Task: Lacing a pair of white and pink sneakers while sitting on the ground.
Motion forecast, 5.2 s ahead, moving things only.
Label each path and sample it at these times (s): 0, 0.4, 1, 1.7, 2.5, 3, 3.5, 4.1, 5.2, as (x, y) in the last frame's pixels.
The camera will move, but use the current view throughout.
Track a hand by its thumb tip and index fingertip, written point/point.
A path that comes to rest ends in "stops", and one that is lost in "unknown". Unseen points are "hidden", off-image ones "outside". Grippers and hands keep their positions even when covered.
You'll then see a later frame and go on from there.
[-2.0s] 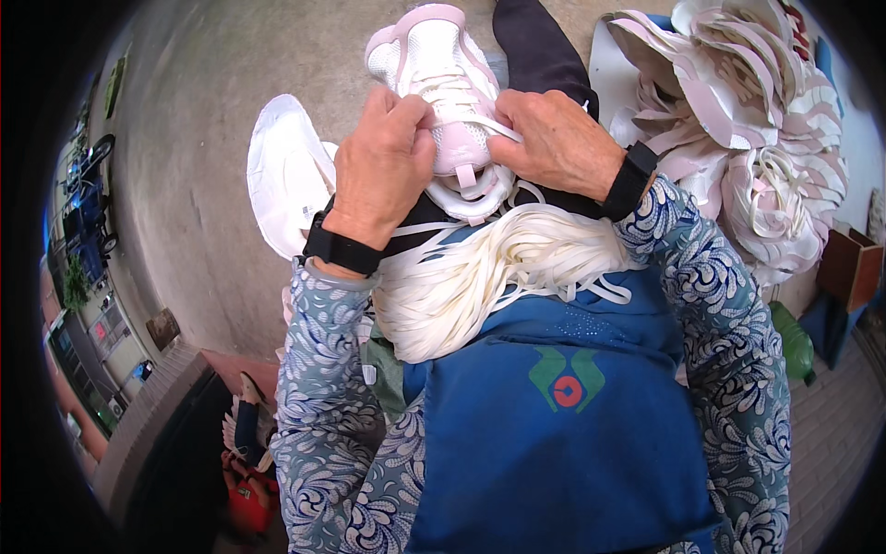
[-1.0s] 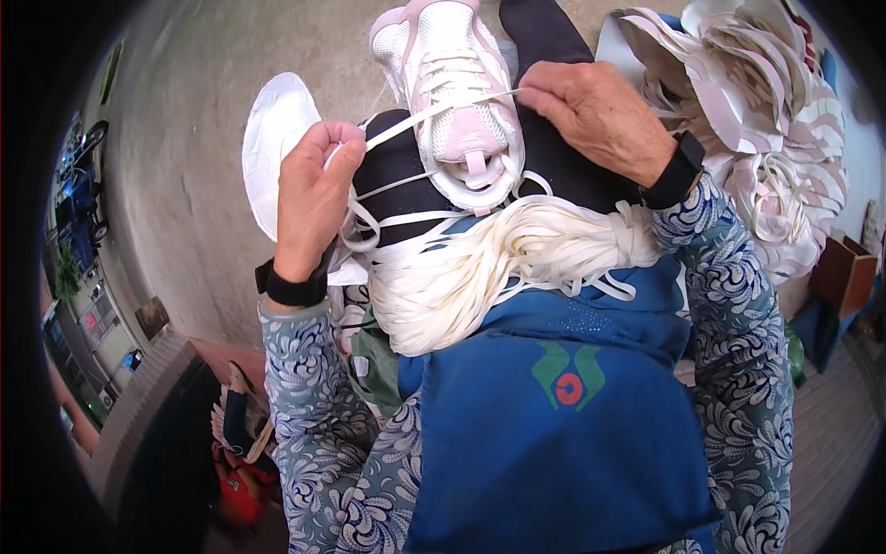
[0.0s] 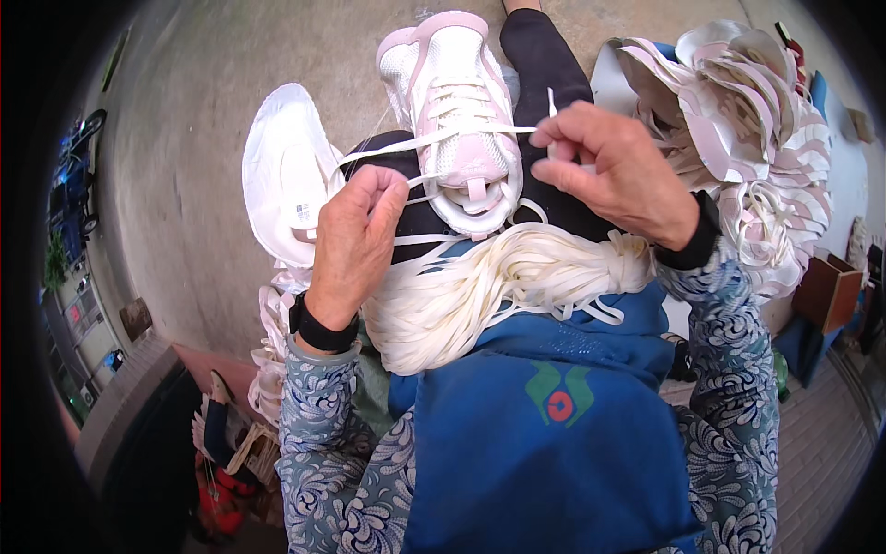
white shoelace: (462, 129) (463, 128) (462, 129) (462, 130) (463, 128) (463, 128) (463, 126) (465, 125) (471, 109)
left hand: (399, 183)/(401, 186) (391, 180)/(393, 187) (396, 150)/(399, 161) (406, 134)/(407, 141) (412, 125)/(407, 125) (410, 126)/(404, 129) (415, 126)/(407, 126) (425, 140)/(412, 123) (433, 147)/(442, 131)
right hand: (551, 166)/(556, 150) (581, 176)/(578, 156) (571, 209)/(574, 187) (570, 172)/(572, 160) (541, 145)/(547, 138) (531, 139)/(535, 138) (526, 123)/(529, 123) (519, 123)/(525, 127) (512, 152)/(505, 133)

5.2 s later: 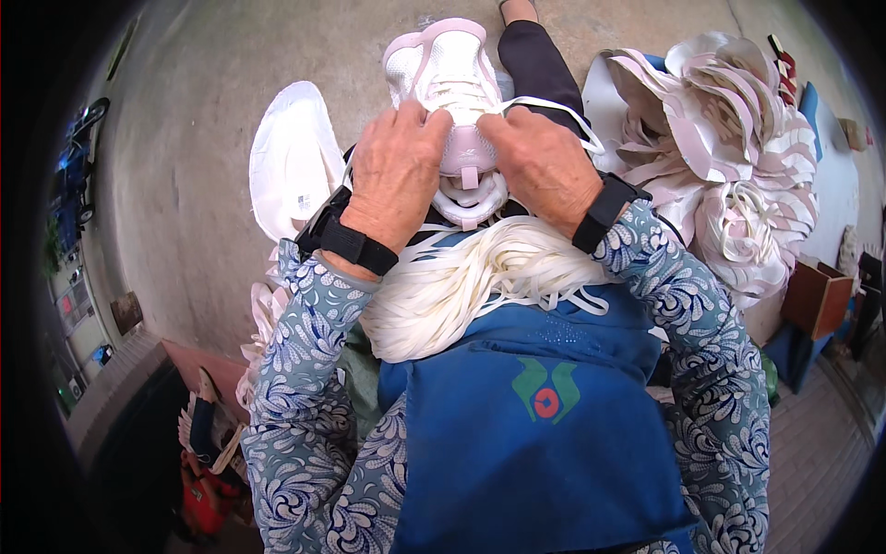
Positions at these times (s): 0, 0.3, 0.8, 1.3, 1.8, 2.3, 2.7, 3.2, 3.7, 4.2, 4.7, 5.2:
white shoelace: (465, 108) (463, 111) (446, 126) (452, 127) (454, 129) (454, 126) (458, 139) stops
left hand: (428, 143)/(437, 128) (443, 153)/(445, 145) (492, 315)/(493, 299) (422, 188)/(446, 189) (451, 172)/(468, 184) (485, 239)/(505, 253) (325, 183)/(337, 193) (312, 184)/(330, 194) (338, 189)/(353, 202) (342, 179)/(356, 191) (389, 172)/(404, 186) (382, 155)/(404, 160)
right hand: (502, 149)/(496, 132) (496, 148)/(500, 137) (493, 270)/(491, 264) (476, 283)/(483, 274) (472, 244)/(453, 228) (464, 170)/(453, 195) (571, 160)/(571, 165) (571, 151)/(560, 171) (576, 184)/(552, 173) (555, 177)/(560, 170) (542, 162)/(542, 154) (528, 144)/(528, 136)

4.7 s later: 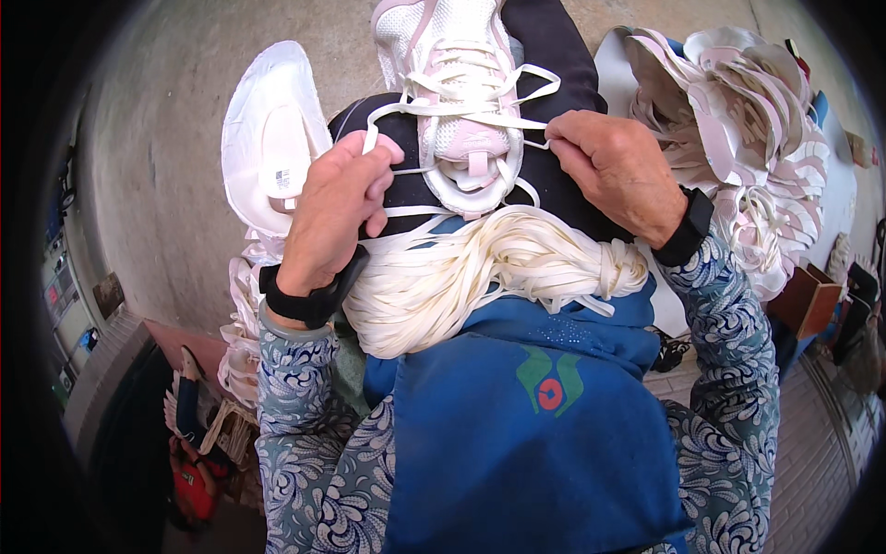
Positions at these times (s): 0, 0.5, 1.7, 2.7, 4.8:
white shoelace: (465, 111) (465, 108) (457, 106) (465, 102) (463, 85)
left hand: (381, 147)/(398, 163) (374, 127)/(399, 132) (391, 123)/(390, 114) (428, 133)/(416, 123) (430, 123)/(425, 108)
right hand: (559, 145)/(560, 135) (547, 124)/(547, 115) (532, 119)/(537, 109) (516, 149)/(542, 137) (455, 148)/(466, 139)

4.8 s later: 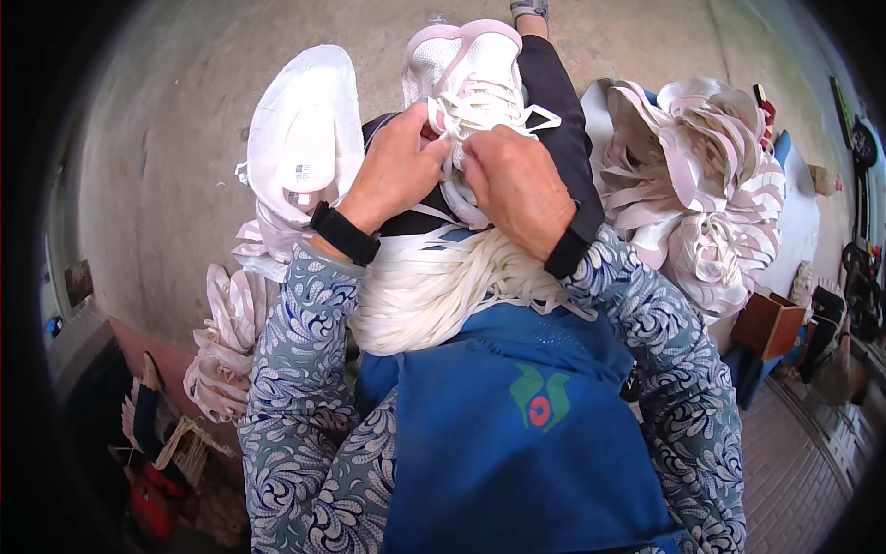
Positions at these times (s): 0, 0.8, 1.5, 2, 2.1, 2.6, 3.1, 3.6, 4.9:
white and pink sneaker upper: (485, 114) (481, 111) (485, 119) (484, 110) (479, 113) (486, 144) (278, 146) (295, 180) (282, 161)
white and pink sneaker upper: (426, 61) (426, 61) (426, 61) (426, 61) (426, 61) (426, 61) (456, 122) (456, 120) (455, 128)
white shoelace: (480, 114) (474, 113) (480, 122) (481, 122) (475, 125) (454, 117) hidden hidden hidden
left hand: (447, 142)/(442, 130) (446, 143)/(445, 135) (441, 148)/(418, 123) (496, 219)/(490, 194) (496, 215)/(488, 194) (483, 239)/(466, 213) (203, 195)/(227, 165) (240, 169)/(260, 181) (414, 44)/(406, 60)
right hand: (470, 164)/(478, 158) (466, 154)/(474, 146) (542, 110)/(546, 117) (518, 168)/(534, 123) (517, 197)/(530, 154) (529, 315)/(520, 285) (477, 151)/(494, 106) (469, 140)/(484, 99) (501, 161)/(506, 120)

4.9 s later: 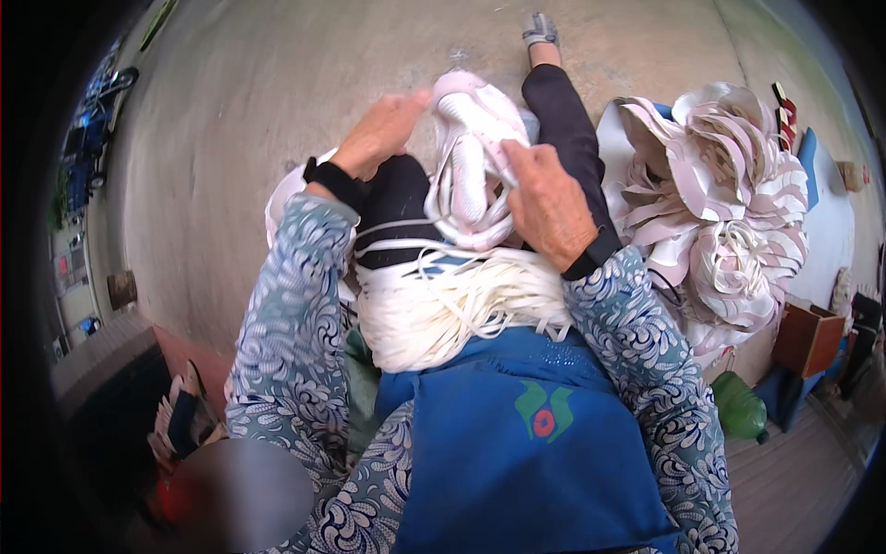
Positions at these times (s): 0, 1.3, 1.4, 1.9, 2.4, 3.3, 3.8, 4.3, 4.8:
white and pink sneaker upper: (473, 159) (479, 133) (481, 132) (487, 132) (486, 133) (488, 140) (495, 146) stops
left hand: (421, 88)/(421, 101) (450, 54)/(438, 61) (457, 104)/(435, 74) (476, 178)/(503, 132) (485, 192)/(500, 151) (447, 165)/(437, 157) (453, 169)/(440, 163) stops
right hand: (508, 187)/(508, 149) (528, 148)/(518, 113) (527, 155)/(519, 116) (532, 156)/(525, 116) (524, 167)/(529, 142) (511, 188)/(500, 158) (498, 195)/(490, 181) (494, 200)/(487, 189) (495, 208)/(500, 202)

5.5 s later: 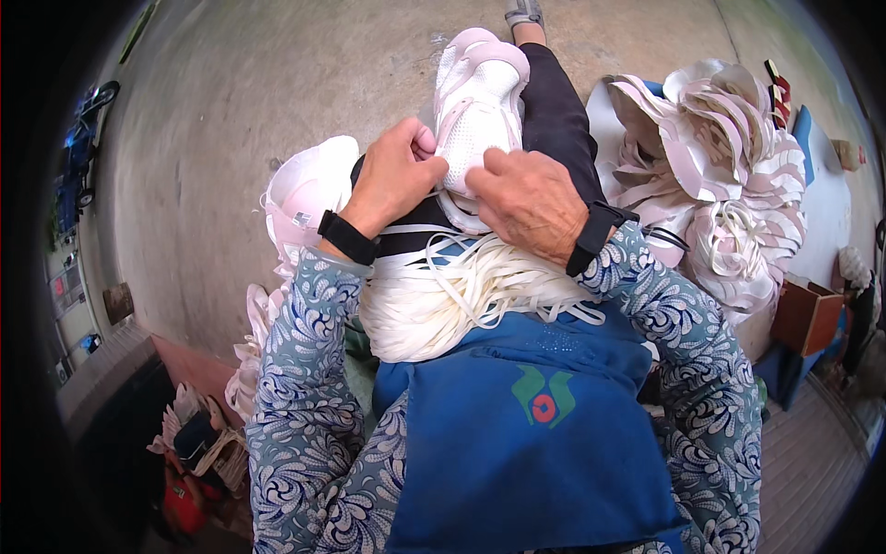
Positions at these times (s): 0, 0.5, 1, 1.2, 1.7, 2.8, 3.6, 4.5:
bundle of white shoelaces: (464, 291) (464, 291) (464, 291) (464, 291) (523, 270) (545, 266) (468, 286) (611, 282)
left hand: (439, 164)/(428, 156) (460, 183)/(496, 132) (459, 187)/(493, 142) (482, 202)/(486, 173) (557, 290)/(576, 254) (578, 291)/(571, 252) (491, 317)/(513, 266) (618, 315)/(626, 278)
right hand: (485, 202)/(491, 182) (515, 180)/(518, 140) (539, 159)/(541, 148) (630, 218)/(624, 215) (620, 260)/(608, 249) (624, 248)/(619, 230) (733, 190)/(723, 196) unknown

